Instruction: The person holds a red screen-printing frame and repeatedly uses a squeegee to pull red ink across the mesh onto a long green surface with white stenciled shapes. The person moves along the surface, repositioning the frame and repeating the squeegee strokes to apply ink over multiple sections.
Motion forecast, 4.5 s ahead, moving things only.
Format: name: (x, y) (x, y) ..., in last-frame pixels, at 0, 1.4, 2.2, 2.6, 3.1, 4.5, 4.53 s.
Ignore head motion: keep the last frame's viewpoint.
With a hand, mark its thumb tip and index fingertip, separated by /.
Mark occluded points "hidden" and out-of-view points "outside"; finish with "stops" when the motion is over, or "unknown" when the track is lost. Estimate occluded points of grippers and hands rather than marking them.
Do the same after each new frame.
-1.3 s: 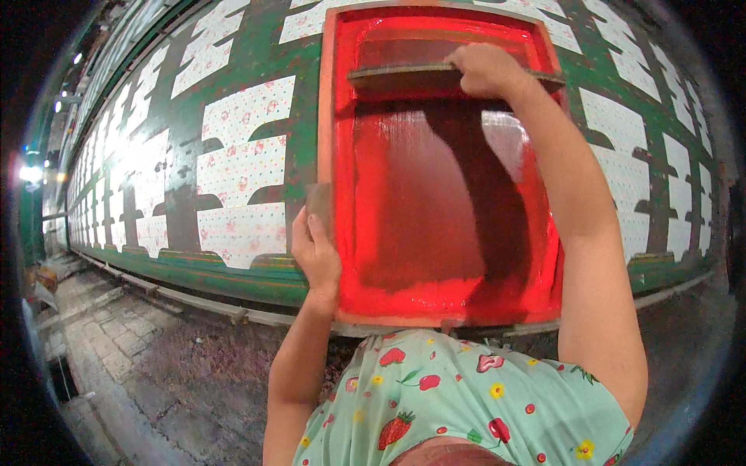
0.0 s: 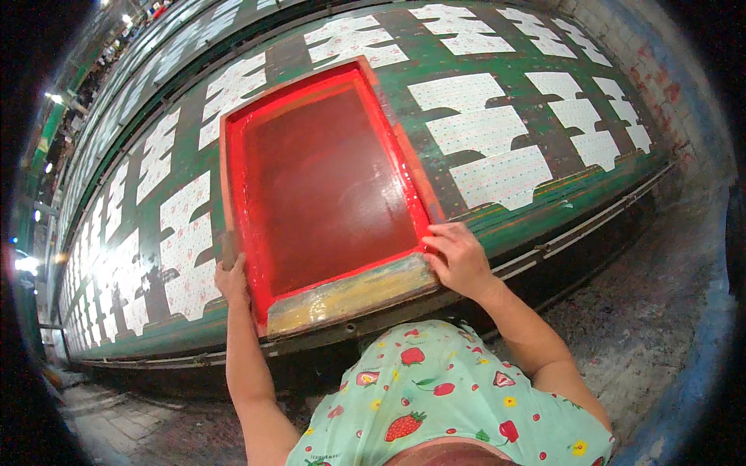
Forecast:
red screen-printing frame: (324, 192) (406, 150) (484, 130) (475, 138) (483, 135) (468, 137) (468, 138)
wooden squeegee: (352, 296) (447, 261) (526, 234) (530, 226) (532, 224) (436, 59) (437, 60)
left hand: (242, 254)/(234, 258) (304, 221)/(295, 221) (407, 195)/(392, 198) (412, 193)/(395, 198) (413, 184)/(390, 183) (409, 204)/(388, 204) (408, 203)/(387, 204)
right hand: (425, 260)/(425, 241) (518, 184)/(512, 170) (572, 177)/(569, 162) (552, 230)/(541, 222) (545, 224)/(528, 217) (442, 57)/(430, 55) (443, 59)/(431, 57)

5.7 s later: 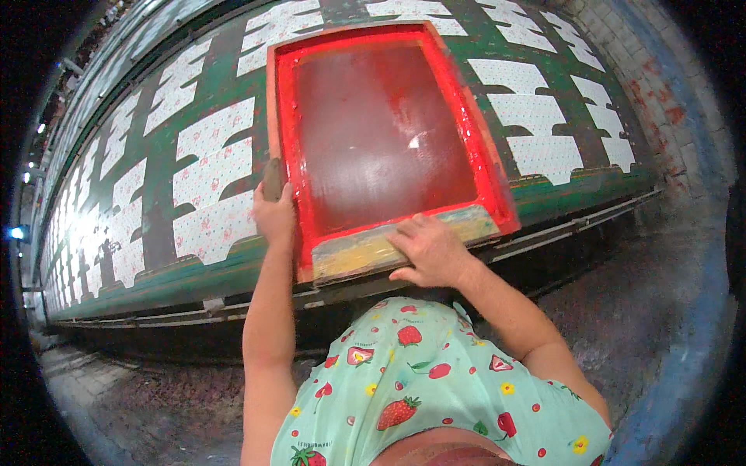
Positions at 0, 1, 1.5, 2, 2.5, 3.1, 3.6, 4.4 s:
red screen-printing frame: (379, 142) (389, 134) (424, 119) (519, 110) (534, 112) (534, 118) (538, 120) (527, 119)
wooden squeegee: (406, 245) (403, 251) (441, 233) (541, 210) (555, 211) (567, 194) (566, 200) (508, 68)
left hand: (287, 183)/(263, 182) (271, 195)/(264, 199) (292, 177)/(282, 180) (434, 151)/(419, 151) (470, 152)/(455, 155) (475, 147)/(455, 149) (484, 139)/(458, 135) (478, 152)/(455, 150)
right hand: (397, 276)/(398, 241) (485, 186)/(488, 159) (520, 163)/(514, 146) (584, 165)/(582, 146) (593, 168)/(592, 150) (581, 204)/(572, 194) (581, 203)/(565, 193) (517, 69)/(501, 62)

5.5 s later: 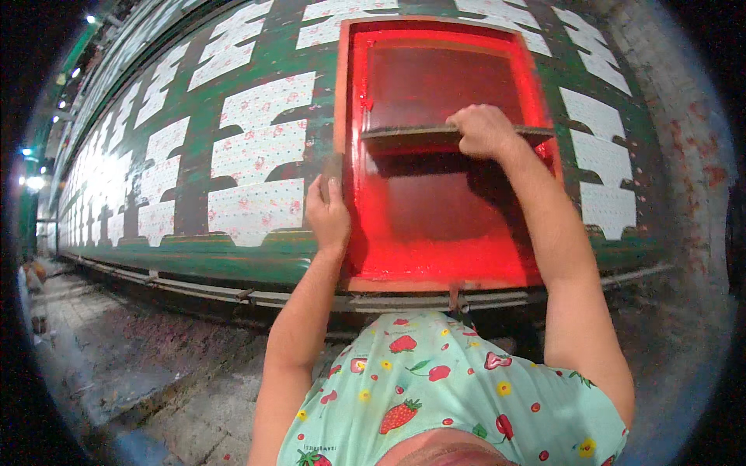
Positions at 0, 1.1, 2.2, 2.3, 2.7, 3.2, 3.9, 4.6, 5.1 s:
red screen-printing frame: (445, 149) (467, 154) (481, 142) (498, 143) (578, 155) (604, 160) (595, 165) (606, 179) (603, 173)
wooden squeegee: (458, 139) (475, 276) (469, 274) (489, 270) (570, 263) (596, 263) (610, 261) (613, 263) (607, 170)
left hand: (332, 180)/(321, 175) (329, 175)/(312, 178) (333, 176)/(323, 176) (350, 172)/(336, 171) (484, 171)/(465, 168) (547, 187)/(530, 185) (541, 185)/(520, 184) (552, 178)/(532, 165) (545, 188)/(529, 173)
right hand: (468, 138)/(455, 132) (523, 275)/(533, 254) (567, 221)/(572, 193) (580, 218)/(585, 191) (623, 222)/(630, 200) (639, 225)/(646, 206) (622, 271)/(618, 259) (620, 264)/(614, 251) (612, 171)/(604, 160)

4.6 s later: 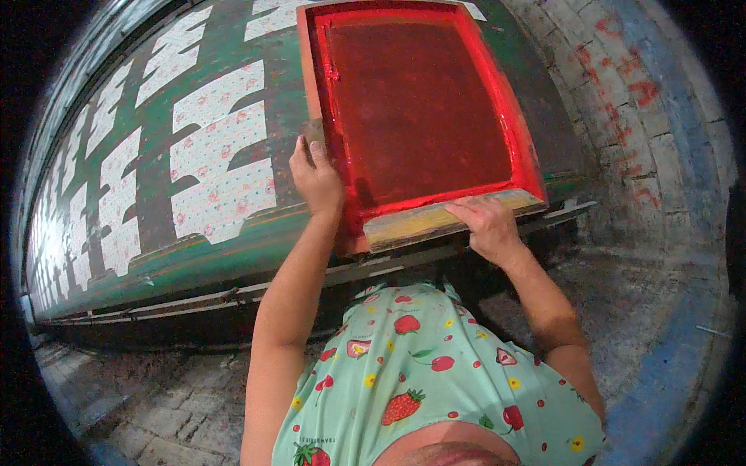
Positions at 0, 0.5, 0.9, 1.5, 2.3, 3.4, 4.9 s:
red screen-printing frame: (414, 116) (416, 112) (415, 106) (409, 105) (422, 112) (425, 104) (589, 104)
wooden squeegee: (455, 219) (426, 107) (398, 24) (395, 21) (452, 196) (440, 221) (600, 192)
left hand: (314, 143)/(300, 137) (302, 157)/(295, 148) (292, 174)/(285, 166) (294, 171)/(287, 164) (302, 148)/(294, 143) (299, 157)/(284, 168) (562, 137)/(554, 131)
right hand: (469, 218)/(450, 203) (436, 104)/(418, 96) (401, 20)/(387, 16) (402, 18)/(388, 17) (459, 197)/(445, 189) (517, 149)/(517, 127) (615, 140)/(604, 137)

